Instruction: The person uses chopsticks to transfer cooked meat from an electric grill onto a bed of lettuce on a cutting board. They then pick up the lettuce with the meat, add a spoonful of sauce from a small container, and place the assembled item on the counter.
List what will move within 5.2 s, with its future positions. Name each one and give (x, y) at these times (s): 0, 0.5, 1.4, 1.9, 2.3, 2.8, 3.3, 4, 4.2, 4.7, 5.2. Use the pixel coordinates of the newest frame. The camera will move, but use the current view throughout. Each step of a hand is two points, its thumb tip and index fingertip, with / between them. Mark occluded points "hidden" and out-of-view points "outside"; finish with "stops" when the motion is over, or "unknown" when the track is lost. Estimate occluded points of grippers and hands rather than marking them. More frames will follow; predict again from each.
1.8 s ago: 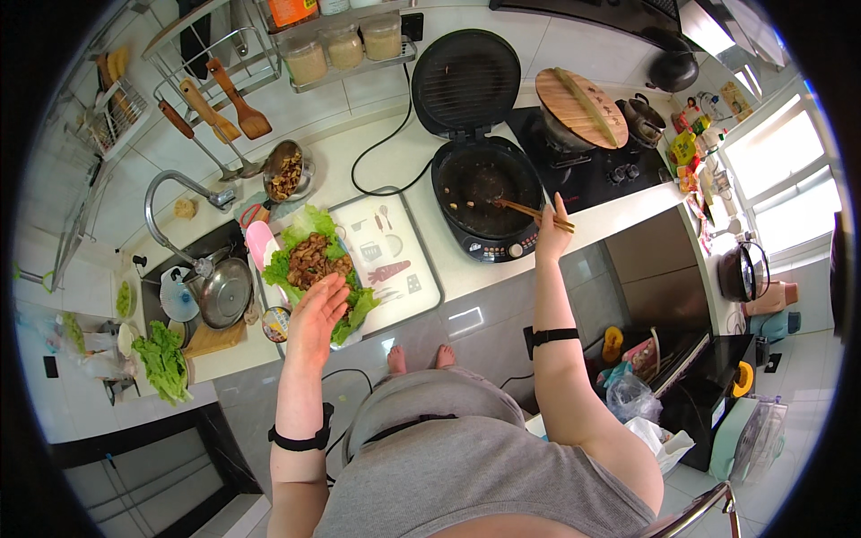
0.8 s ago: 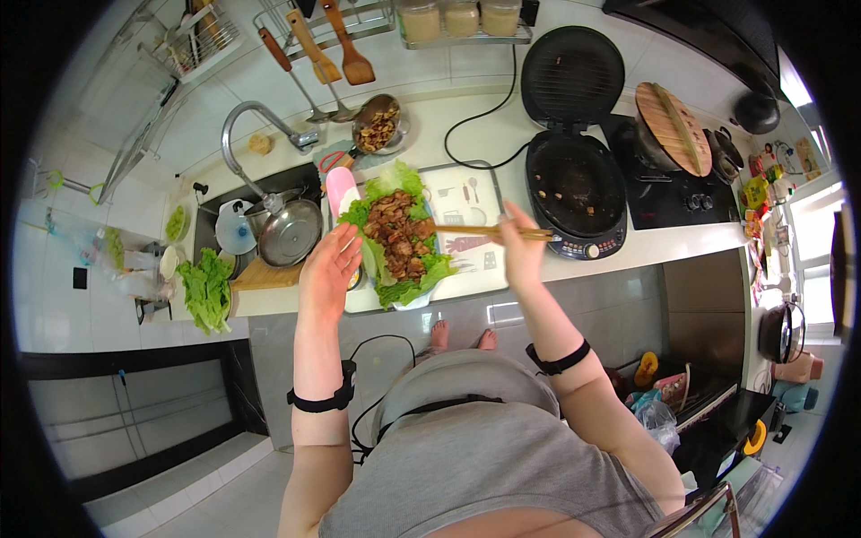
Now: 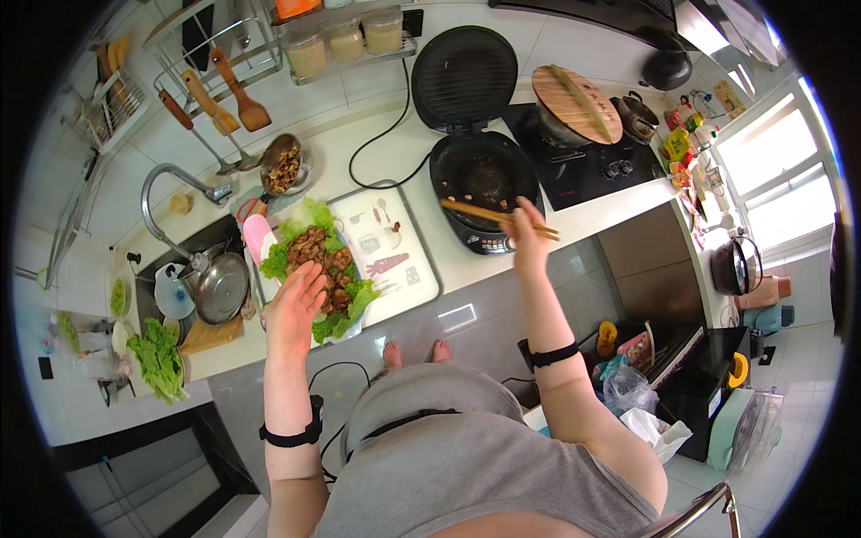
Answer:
pair of wooden chopsticks: (498, 218) (536, 218) (442, 225) (409, 241) (421, 225) (500, 208) (400, 253) (477, 191) (475, 191) (381, 249) (378, 255)
left hand: (298, 277)/(308, 264) (322, 274)/(331, 261) (287, 283)/(297, 269) (271, 286)/(281, 272) (284, 280)/(293, 266) (303, 274)/(312, 261) (299, 274)/(309, 262) (289, 280)/(298, 267) (286, 283)/(295, 270) (258, 300)/(267, 291) (245, 320)/(254, 310)
right hand: (515, 212)/(515, 201) (545, 211)/(550, 201) (445, 218)/(443, 205) (417, 228)/(419, 211) (425, 220)/(426, 206) (503, 200)/(506, 187) (411, 236)/(411, 222) (478, 183)/(482, 170) (478, 183)/(485, 168) (389, 238)/(388, 226) (401, 236)/(395, 234)

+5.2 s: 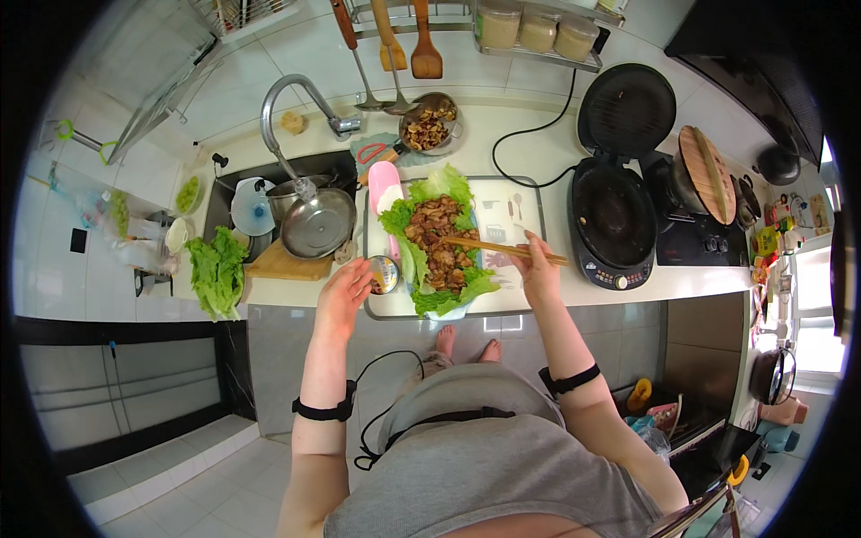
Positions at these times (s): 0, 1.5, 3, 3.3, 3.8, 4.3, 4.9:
pair of wooden chopsticks: (504, 249) (394, 270) (296, 310) (291, 301) (276, 294) (453, 321) (489, 341)
small round jar with printed lid: (382, 274) (240, 316) (182, 284) stops
left hand: (349, 267)/(359, 259) (262, 325)/(228, 294) (208, 297)/(208, 290) (220, 298)/(229, 292) (197, 297)/(200, 294) (283, 281)/(290, 271) (390, 296)/(396, 284)
right hand: (534, 239)/(526, 234) (430, 239)/(410, 244) (270, 277)/(280, 282) (269, 283)/(276, 286) (251, 268)/(261, 272) (445, 261)/(447, 262) (476, 305)/(476, 304)

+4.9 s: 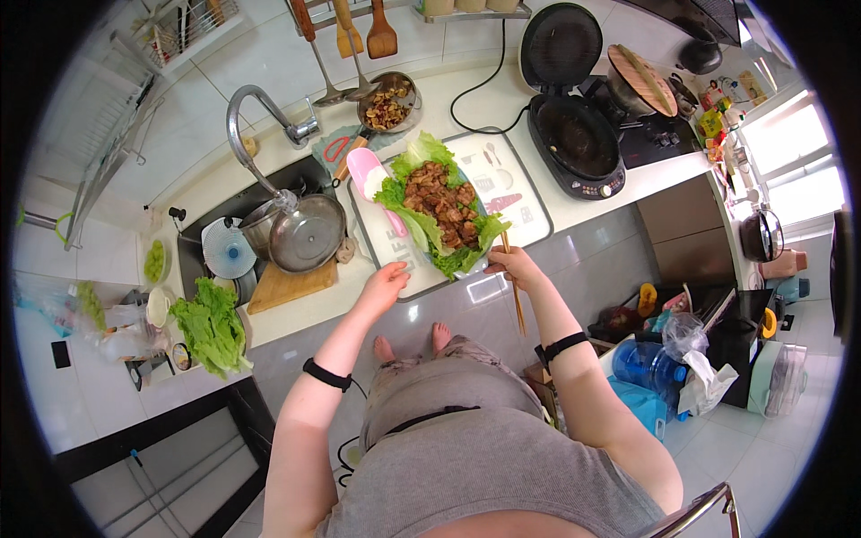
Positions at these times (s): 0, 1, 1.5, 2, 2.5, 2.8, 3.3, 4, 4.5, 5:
pair of wooden chopsticks: (514, 284) (522, 274) (527, 274) (541, 276) (563, 301) (560, 297) (458, 272) (247, 331) (206, 348) (179, 345)
oval plate of meat on lettuce: (441, 207) (457, 205) (464, 201) (477, 208) (494, 239) (479, 243) (329, 284) (193, 395) (180, 430) (190, 435)
left hand: (407, 276)/(405, 265) (443, 267)/(441, 253) (408, 256)/(406, 250) (400, 234)/(394, 228) (424, 227)/(435, 232) (405, 236)/(421, 235) (252, 311)/(271, 298) (190, 418)/(194, 407) (193, 459)/(192, 442) (204, 465)/(205, 453)
right hand: (490, 254)/(488, 255) (508, 246)/(505, 241) (514, 239)/(518, 239) (532, 248)/(535, 246) (552, 276)/(554, 273) (548, 273)/(550, 270) (431, 255)/(424, 245) (225, 332)/(227, 327) (179, 346)/(186, 346) (184, 365)/(179, 338)

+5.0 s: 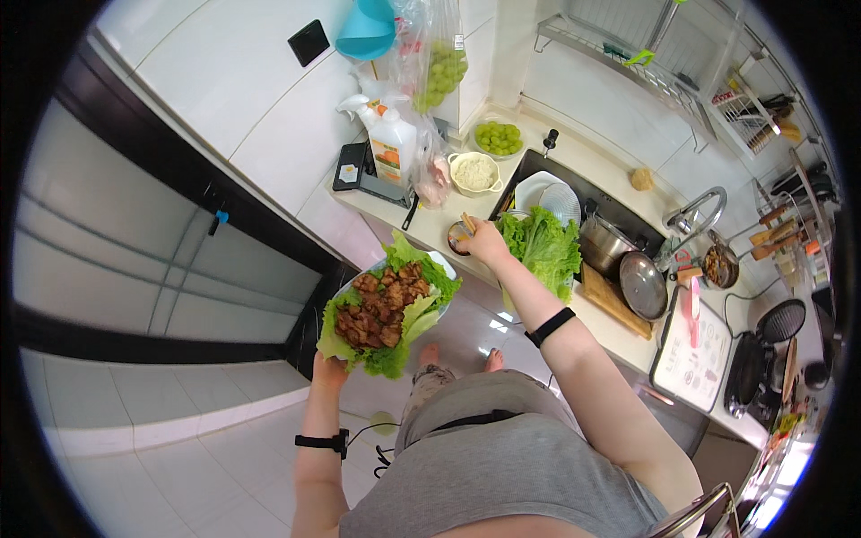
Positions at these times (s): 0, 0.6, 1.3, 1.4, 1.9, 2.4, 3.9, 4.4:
pair of wooden chopsticks: (470, 226) (477, 224) (477, 214) (492, 217) (571, 292) (568, 304) (582, 310) hidden
oval plate of meat on lettuce: (383, 307) (381, 261) (404, 252) (412, 252) (442, 242) (444, 234) stops
small round jar with printed lid: (460, 237) (471, 243) (480, 222) (493, 225) (567, 299) (562, 311) (576, 308) (582, 311)
left hand: (328, 333)/(338, 321) (335, 280)/(346, 275) (355, 266)/(368, 263) (363, 265)/(376, 261) (391, 253)/(409, 252) (393, 237)/(407, 240) (452, 298)/(452, 308) (550, 343)/(548, 352)
right hand: (457, 246)/(469, 219) (461, 240)/(485, 230) (472, 244)/(496, 207) (484, 248)/(512, 208) (547, 311)/(583, 285) (544, 326)/(580, 297) (556, 320)/(596, 298) (623, 359)/(633, 354)

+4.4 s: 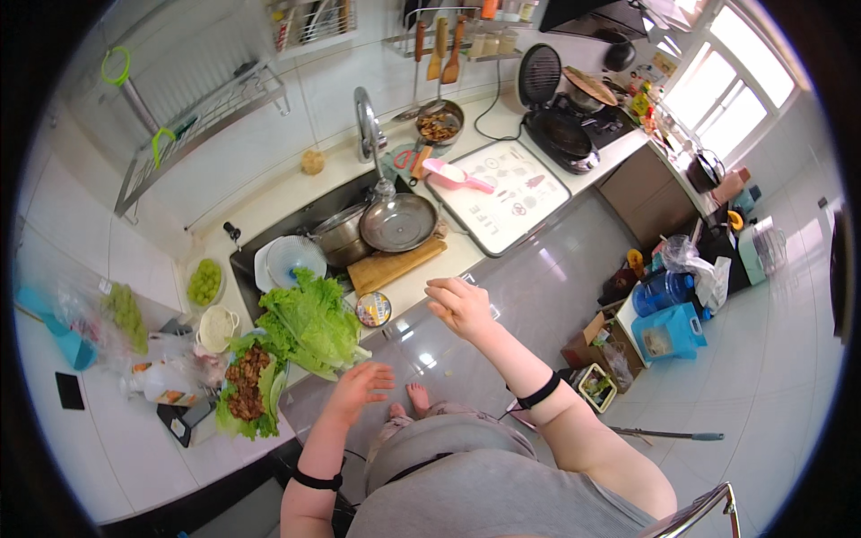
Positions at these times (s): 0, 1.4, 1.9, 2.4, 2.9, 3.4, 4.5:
pair of wooden chopsticks: hidden (384, 257) (244, 403) (230, 380) (232, 380) (225, 399) (225, 399)
left hand: (375, 367)/(387, 369) (399, 286)/(395, 282) (256, 428)/(247, 422) (228, 402)/(223, 393) (226, 401)/(222, 391) (245, 369)/(237, 355) (299, 217)/(280, 191)
right hand: (428, 307)/(430, 293) (495, 296)/(485, 281) (421, 333)/(408, 319) (421, 346)/(410, 333) (411, 345)/(402, 332) (408, 302)/(397, 286) outside/(297, 1)

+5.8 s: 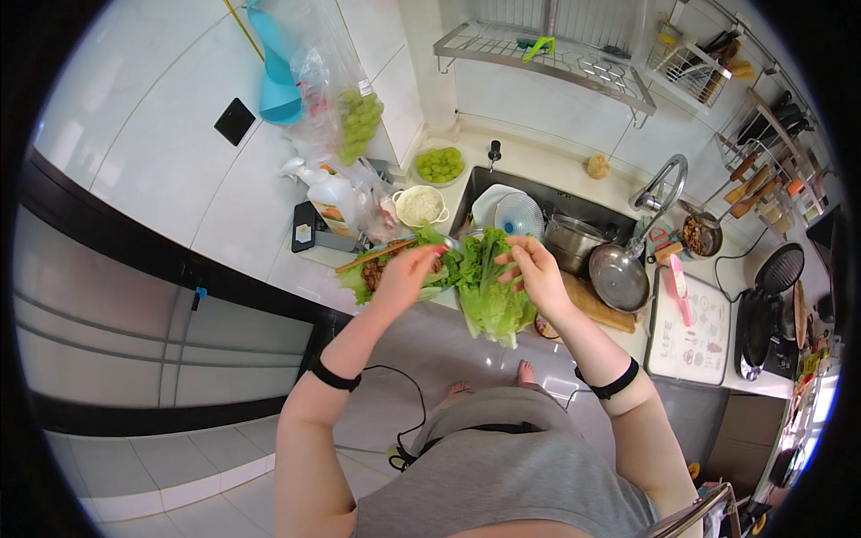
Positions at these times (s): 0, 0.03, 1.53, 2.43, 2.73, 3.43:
left hand: (429, 256)/(435, 248) (418, 249)/(422, 239) (587, 339)/(596, 316) (704, 417)/(703, 405) (738, 384)/(736, 376) (768, 319)/(764, 305)
right hand: (516, 250)/(508, 244) (513, 254)/(505, 247) (652, 402)/(648, 391) (705, 455)/(703, 448) (739, 427)/(735, 422) (782, 376)/(777, 371)

